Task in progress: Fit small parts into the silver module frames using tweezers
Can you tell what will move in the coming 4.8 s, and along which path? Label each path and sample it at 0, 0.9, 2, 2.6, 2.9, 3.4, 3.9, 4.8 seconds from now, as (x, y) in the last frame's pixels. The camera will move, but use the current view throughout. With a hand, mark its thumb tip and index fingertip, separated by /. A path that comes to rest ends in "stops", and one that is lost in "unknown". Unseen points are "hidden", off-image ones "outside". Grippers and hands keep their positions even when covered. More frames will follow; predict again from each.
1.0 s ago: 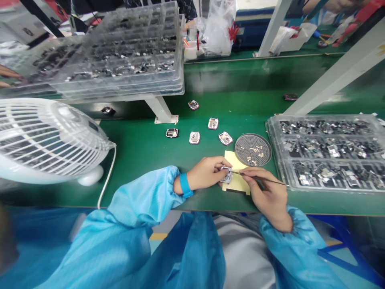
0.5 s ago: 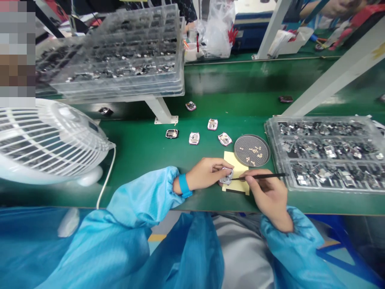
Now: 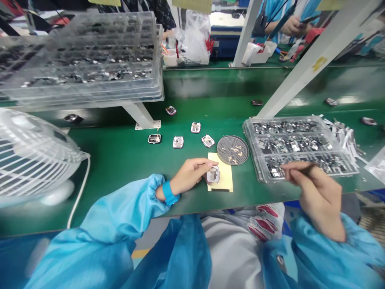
black tweezers: (304, 169) (284, 167) (254, 175) (237, 172) (236, 171) (236, 169) (232, 169) (230, 166)
small circuit board: hidden (272, 165) (236, 177) (220, 172) (219, 173) (219, 172) (218, 170) hidden
left hand: (215, 164)/(218, 165) (220, 177)/(215, 174) (217, 166)/(220, 170) (220, 178)/(221, 162) (219, 178)/(222, 163) (219, 178)/(221, 164) (220, 179)/(222, 162) (214, 175)/(219, 169)
right hand: (287, 172)/(281, 168) (271, 167)/(277, 160) (243, 176)/(243, 172) (223, 175)/(224, 182) (223, 174)/(224, 182) (219, 177)/(227, 173) (219, 177)/(225, 170) (216, 170)/(221, 174)

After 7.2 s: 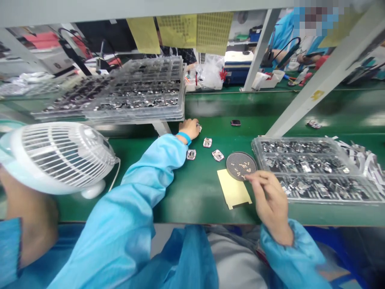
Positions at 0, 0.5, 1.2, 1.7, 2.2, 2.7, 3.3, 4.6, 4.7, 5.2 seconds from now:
black tweezers: (257, 180) (253, 201) (259, 188) (273, 200) (265, 200) (249, 196) (257, 194) (256, 195) (253, 196) (250, 195)
silver module frame: (236, 123) (236, 125) (226, 185) (224, 181) (226, 186) (225, 191) (224, 188) (225, 191) stops
left hand: (202, 127)/(201, 123) (237, 126)/(237, 122) (233, 181)/(232, 181) (226, 187)/(233, 177) (227, 187)/(231, 181) (226, 191)/(234, 188) (230, 185)/(231, 184) (226, 191)/(232, 188) stops
right hand: (255, 183)/(248, 180) (250, 199)/(251, 206) (251, 193)/(252, 196) (259, 202)/(256, 198) (254, 202)/(253, 199) (241, 200)/(240, 197) (249, 196)/(250, 195) (245, 198)/(246, 195) (243, 200)/(243, 196) (242, 199)/(241, 197)

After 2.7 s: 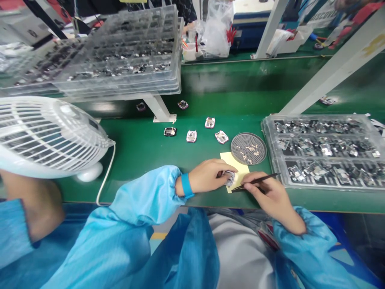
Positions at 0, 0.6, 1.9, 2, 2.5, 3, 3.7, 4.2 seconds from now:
black tweezers: (256, 181) (266, 180) (265, 180) (260, 181) (256, 180) (267, 179) (264, 191) (264, 191)
left hand: (229, 176)/(239, 172) (235, 169)/(235, 168) (230, 175)/(236, 172) (230, 175)/(236, 172) (229, 176)/(236, 172) (230, 176)/(236, 172) (233, 172)/(238, 168) (234, 167)/(239, 163)
right hand: (246, 185)/(245, 182) (256, 182)/(257, 181) (251, 183)/(253, 180) (249, 185)/(249, 181) (247, 184)/(247, 182) (252, 180)/(254, 177) (249, 186)/(247, 184) (249, 184)/(246, 179)

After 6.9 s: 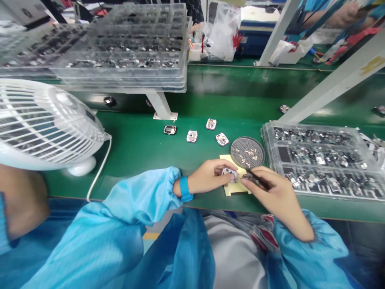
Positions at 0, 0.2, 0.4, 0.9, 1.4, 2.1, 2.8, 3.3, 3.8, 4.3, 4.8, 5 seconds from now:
black tweezers: (257, 179) (254, 173) (255, 172) (267, 182) (256, 179) (257, 176) (251, 173) (259, 176) (245, 179) (252, 157) (276, 190) (267, 191)
silver module frame: (229, 175) (231, 184) (231, 183) (232, 179) (235, 176) (236, 174) (236, 175) (232, 174) (228, 173) (228, 169) (221, 105) (215, 103)
small circuit board: (244, 177) (240, 172) (239, 169) (242, 181) (238, 178) (236, 174) hidden hidden hidden hidden hidden hidden
left hand: (237, 178)/(238, 171) (240, 180)/(237, 183) (240, 175)/(236, 182) (233, 175)/(241, 171) (236, 184)/(243, 169) (237, 182)/(242, 166) (235, 180)/(242, 173) (228, 178)/(239, 171) (228, 177)/(237, 172) (226, 171)/(234, 164) (220, 105)/(218, 103) (253, 109)/(242, 103)
right hand: (243, 181)/(245, 180) (238, 179)/(243, 165) (238, 176)/(243, 167) (249, 182)/(249, 181) (242, 179)/(243, 187) (240, 177)/(245, 179) (234, 176)/(239, 180) (243, 174)/(244, 170) (237, 180)/(236, 175) (249, 159)/(245, 154) (267, 188)/(258, 198) (267, 187)/(258, 192)

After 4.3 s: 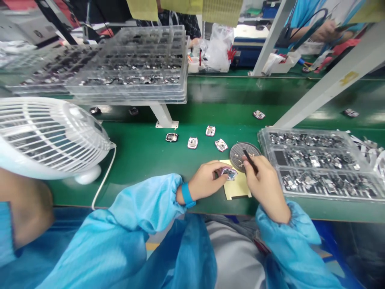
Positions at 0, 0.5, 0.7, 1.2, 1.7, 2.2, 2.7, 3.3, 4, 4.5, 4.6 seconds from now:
black tweezers: (250, 161) (274, 192) (266, 194) (261, 193) (255, 190) (257, 191) (264, 187) (262, 188) (267, 191) stops
silver module frame: (228, 173) (218, 113) (213, 111) stops
silver module frame: (259, 115) (259, 115) (259, 115) (254, 129) (230, 183) (230, 184) (230, 183) (230, 182) stops
left hand: (226, 175)/(233, 168) (218, 113)/(216, 111) (249, 116)/(239, 110) (256, 139)/(256, 127) (231, 183)/(236, 180) (229, 182)/(235, 179) (229, 181)/(235, 177) (229, 182)/(235, 177) (233, 177)/(239, 173) (234, 182)/(238, 174) (234, 180)/(238, 174)
right hand: (247, 163)/(243, 159) (265, 191)/(258, 201) (266, 190)/(258, 195) (253, 194)/(253, 191) (247, 195)/(250, 189) (249, 195)/(253, 192) (249, 188)/(257, 184) (247, 189)/(253, 185) (252, 192)/(260, 188) stops

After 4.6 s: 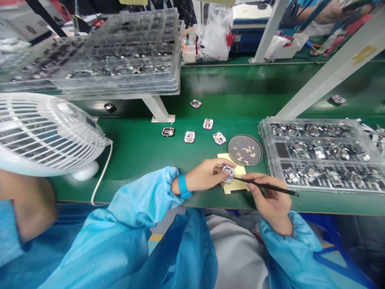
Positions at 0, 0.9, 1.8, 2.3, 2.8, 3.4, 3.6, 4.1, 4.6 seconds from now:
black tweezers: (265, 185) (337, 182) (253, 178) (255, 175) (250, 179) (253, 176) (251, 174) (249, 171) (255, 169)
silver module frame: (228, 174) (225, 178) (228, 191) (229, 184) (233, 174) (235, 173) (236, 172) (235, 171) (232, 171)
left hand: (232, 174)/(236, 168) (233, 182)/(227, 169) (241, 180)/(236, 183) (237, 173)/(233, 177) (230, 169)/(238, 166) (236, 178)/(241, 166) (238, 179)/(239, 166) (234, 176)/(240, 169) (231, 173)/(236, 168)
right hand: (249, 187)/(257, 182) (318, 179)/(314, 176) (241, 177)/(239, 174) (243, 175)/(242, 175) (239, 180)/(241, 190) (240, 176)/(242, 181) (236, 177)/(242, 168) (233, 172)/(238, 176) (239, 169)/(239, 165)

